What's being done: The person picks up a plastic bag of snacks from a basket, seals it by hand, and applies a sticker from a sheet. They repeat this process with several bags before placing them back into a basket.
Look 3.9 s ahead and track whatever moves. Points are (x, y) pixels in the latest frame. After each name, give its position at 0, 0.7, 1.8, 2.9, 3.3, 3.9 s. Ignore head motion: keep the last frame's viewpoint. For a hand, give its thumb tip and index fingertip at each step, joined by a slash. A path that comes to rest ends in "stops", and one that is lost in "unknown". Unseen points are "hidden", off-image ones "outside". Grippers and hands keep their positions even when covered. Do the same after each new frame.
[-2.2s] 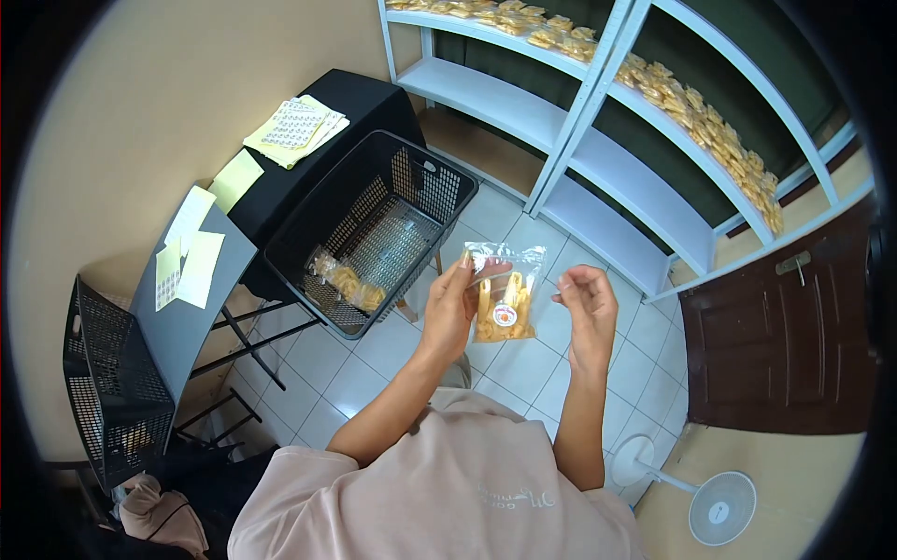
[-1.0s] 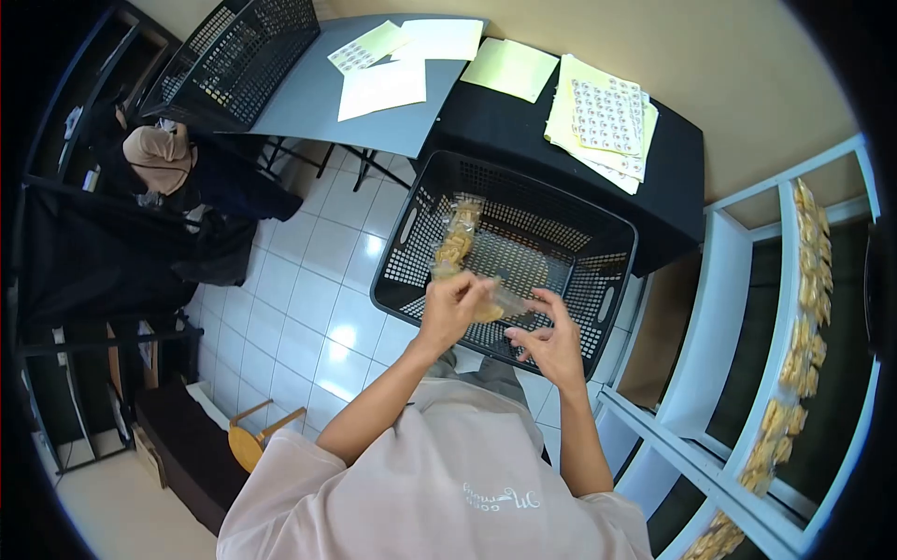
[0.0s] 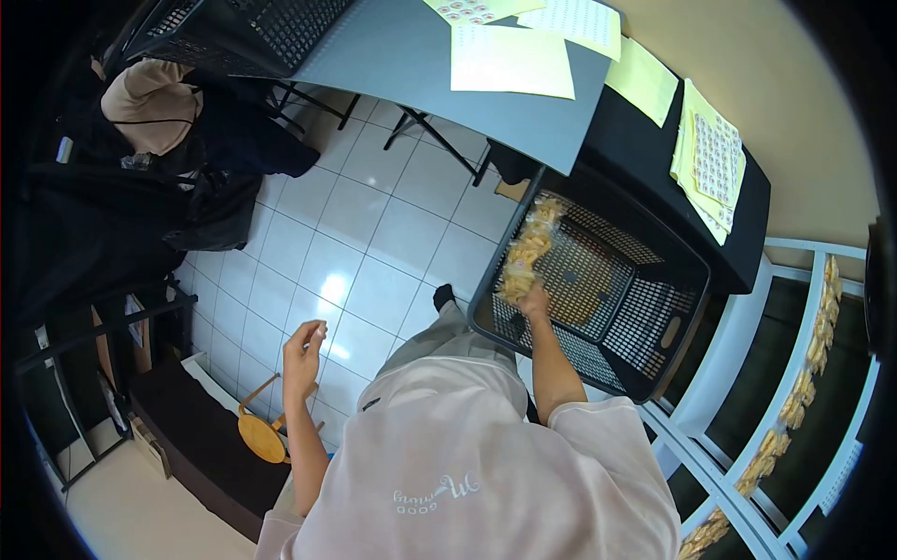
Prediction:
clear snack bag with round sticker: (516, 286) (513, 273) (516, 279) (525, 269) (527, 265) (525, 278)
left hand: (322, 329)/(324, 324) (321, 314)/(324, 311) (459, 312)/(451, 286) (497, 321)/(479, 297) stops

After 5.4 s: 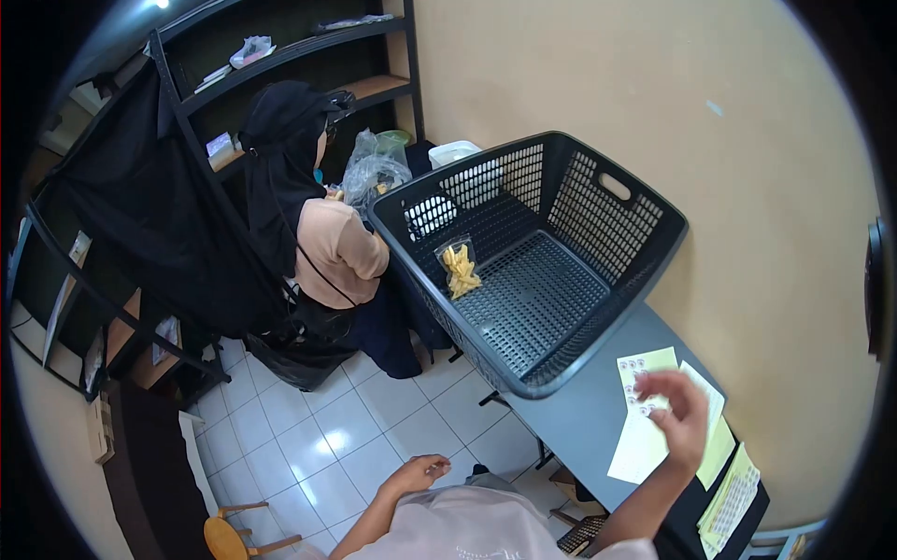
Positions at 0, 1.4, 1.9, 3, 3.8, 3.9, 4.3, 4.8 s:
clear bag of yellow snack sticks: (458, 269) (649, 228) (741, 492) (611, 545) (507, 500) (489, 485) (435, 442) (425, 427)
left hand: (447, 464)/(449, 459) (459, 420)/(466, 420) (586, 515)/(584, 516) (655, 540)/(645, 537) (549, 479)/(538, 476) (531, 465)/(520, 463) (474, 412)/(466, 417) (459, 389)/(452, 396)
right hand: (645, 412)/(647, 379) (695, 232)/(696, 239) (771, 514)/(764, 516) (644, 546)/(642, 545) (541, 487)/(541, 490) (523, 476)/(522, 479) (471, 420)/(468, 424) (450, 406)/(451, 407)

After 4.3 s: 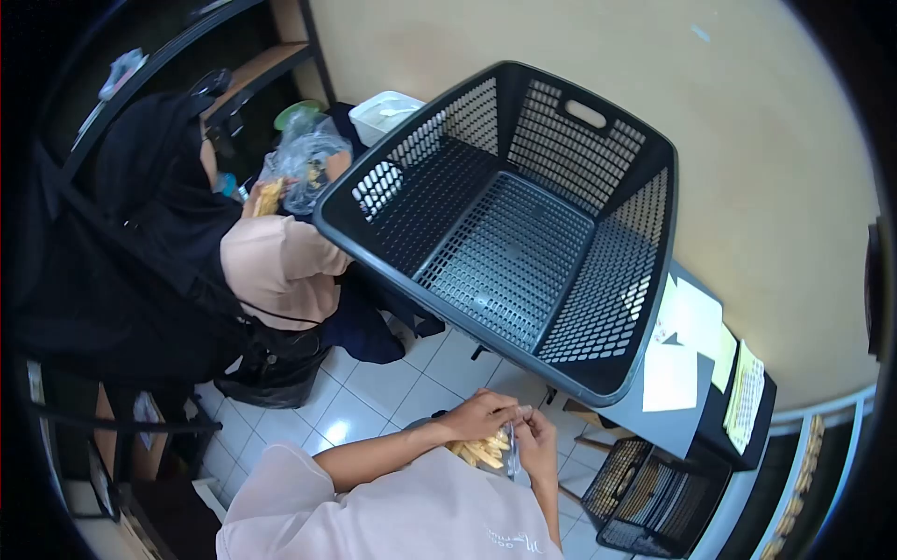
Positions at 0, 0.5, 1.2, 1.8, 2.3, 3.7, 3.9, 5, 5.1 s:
clear bag of yellow snack sticks: (482, 448) (465, 434) (456, 423) (500, 452) (605, 536) (637, 527) (615, 512) (596, 512) (597, 513)
left hand: (522, 413)/(512, 417) (497, 393)/(489, 402) (480, 379)/(465, 396) (516, 421)/(505, 430) (620, 513)/(612, 515) (641, 519)/(639, 514) (630, 533)/(624, 526) stops
right hand: (518, 418)/(515, 422) (490, 412)/(490, 411) (485, 439)/(485, 445) (537, 460)/(535, 462) (628, 542)/(628, 541) (641, 527)/(639, 526) (616, 514)/(612, 515) (612, 501)/(605, 498) (616, 501)/(611, 497)

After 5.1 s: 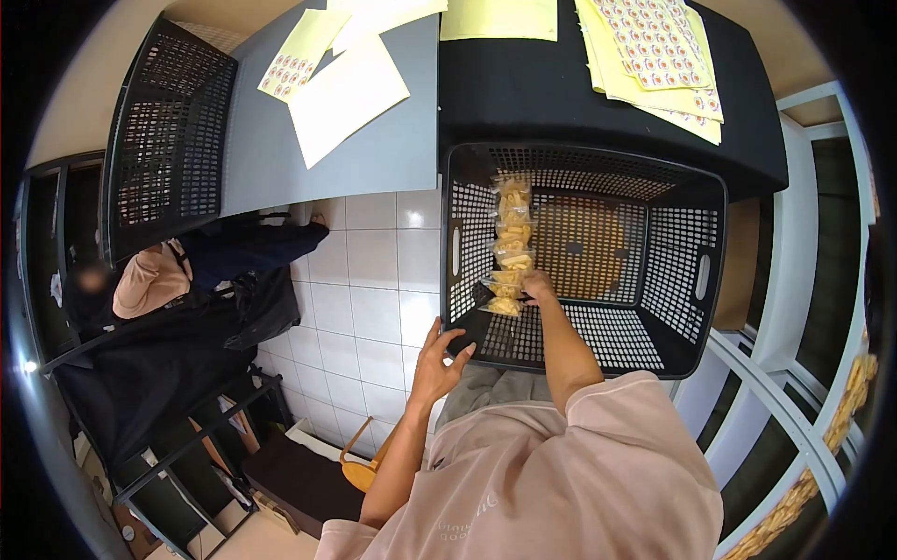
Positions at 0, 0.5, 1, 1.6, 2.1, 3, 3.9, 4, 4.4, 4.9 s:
left hand: (472, 349)/(463, 331) (471, 351)/(463, 334) (474, 351)/(465, 335) (478, 356)/(469, 339) (468, 349)/(453, 327) (469, 348)/(454, 327) (452, 338)/(448, 326) (450, 334)/(447, 323) (421, 302)/(425, 297) (361, 265)/(371, 264)
right hand: (525, 280)/(527, 274) (521, 306)/(529, 295) (499, 308)/(499, 297) (516, 303)/(510, 290) (543, 290)/(547, 283) (561, 259)/(560, 274) (627, 282)/(622, 287) (631, 292)/(625, 302) (651, 356)/(627, 364) (543, 341)/(544, 338)

